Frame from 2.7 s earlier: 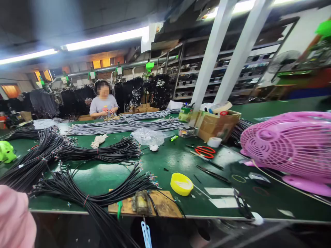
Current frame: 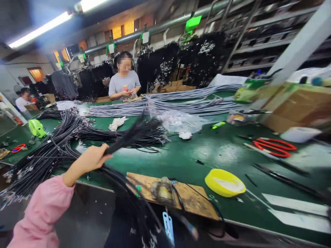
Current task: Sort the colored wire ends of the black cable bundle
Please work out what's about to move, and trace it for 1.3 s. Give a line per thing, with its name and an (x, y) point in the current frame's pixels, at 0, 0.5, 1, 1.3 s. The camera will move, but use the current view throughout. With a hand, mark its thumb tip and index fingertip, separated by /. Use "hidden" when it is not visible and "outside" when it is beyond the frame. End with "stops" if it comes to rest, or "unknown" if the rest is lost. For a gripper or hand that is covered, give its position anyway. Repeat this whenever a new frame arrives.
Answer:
black cable bundle with red band: (101, 162) (97, 121) (106, 156) (104, 163)
left hand: (110, 154)/(107, 151) (113, 110)/(109, 111) (125, 215)/(127, 217) (139, 230)/(136, 229)

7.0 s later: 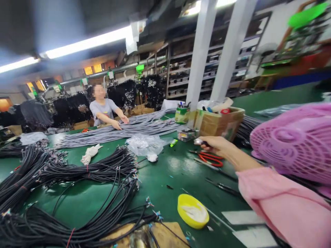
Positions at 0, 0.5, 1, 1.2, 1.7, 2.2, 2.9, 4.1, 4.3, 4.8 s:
black cable bundle with red band: hidden hidden (73, 232) (74, 234) (74, 234) (73, 238) (75, 238) (75, 237) (76, 237) (78, 240)
right hand: (197, 134)/(195, 138) (210, 147)/(207, 146) outside outside outside outside outside outside outside outside

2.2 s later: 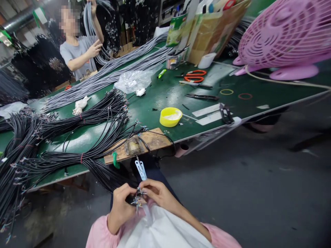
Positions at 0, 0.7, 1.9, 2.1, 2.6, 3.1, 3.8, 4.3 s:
left hand: (142, 194)/(139, 197) (134, 198)/(136, 210) (135, 196)/(139, 206) (139, 196)/(142, 196) (133, 196)/(136, 201) (134, 196)/(138, 201) (134, 195)/(137, 202) (138, 196)/(138, 185)
right hand: (142, 189)/(139, 191) (142, 190)/(141, 197) (146, 187)/(144, 193) (150, 186)/(147, 192) (142, 190)/(139, 195) (142, 187)/(140, 193) stops

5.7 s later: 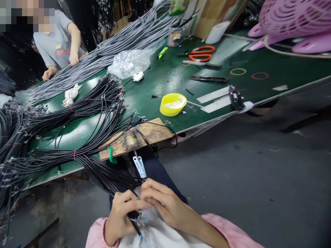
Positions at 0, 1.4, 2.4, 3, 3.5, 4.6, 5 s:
left hand: (148, 215)/(149, 208) (143, 194)/(139, 202) (146, 196)/(141, 202) (141, 195)/(140, 201) (140, 192)/(136, 198) (145, 199)/(142, 201) (143, 195)/(142, 199)
right hand: (148, 195)/(143, 203) (154, 188)/(146, 189) (146, 192)/(143, 196) (149, 191)/(146, 195) (151, 185)/(150, 189) (143, 188)/(149, 196) (148, 187)/(145, 191)

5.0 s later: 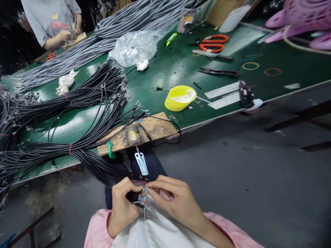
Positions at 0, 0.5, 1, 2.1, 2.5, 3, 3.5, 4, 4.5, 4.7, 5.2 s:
left hand: (142, 192)/(141, 196) (139, 190)/(141, 194) (146, 192)/(142, 195) (141, 195)/(145, 195) (136, 197)/(144, 196) (150, 210)/(148, 201) (142, 201)/(144, 193) (139, 194)/(138, 201) (139, 185)/(135, 196) (140, 180)/(136, 192) (143, 176)/(141, 187)
right hand: (149, 185)/(145, 189) (149, 180)/(145, 187) (151, 185)/(144, 187) (149, 187)/(147, 193) (148, 192)/(151, 196) (143, 188)/(144, 197) (152, 191)/(145, 197) (154, 192)/(144, 194) (141, 156)/(141, 165) (137, 155)/(134, 166) (145, 151)/(139, 170)

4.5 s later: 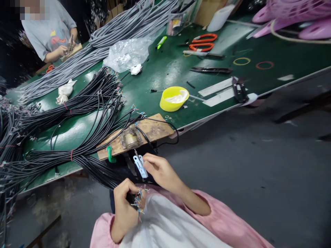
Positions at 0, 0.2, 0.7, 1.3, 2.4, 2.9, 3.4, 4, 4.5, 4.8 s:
left hand: (140, 189)/(137, 201) (141, 183)/(137, 196) (143, 179)/(142, 190) (146, 190)/(145, 195) (140, 198)/(147, 202) (142, 198)/(142, 206) (140, 202)/(133, 202) (139, 204)/(137, 197) (146, 216)/(153, 211) (144, 222)/(147, 217)
right hand: (140, 159)/(141, 168) (134, 159)/(134, 170) (143, 154)/(139, 173) (149, 185)/(156, 191) (157, 192)/(147, 192) (144, 200)/(146, 200) (145, 196)/(144, 198) (141, 198)/(141, 190) (151, 195)/(148, 200) (151, 197)/(143, 198)

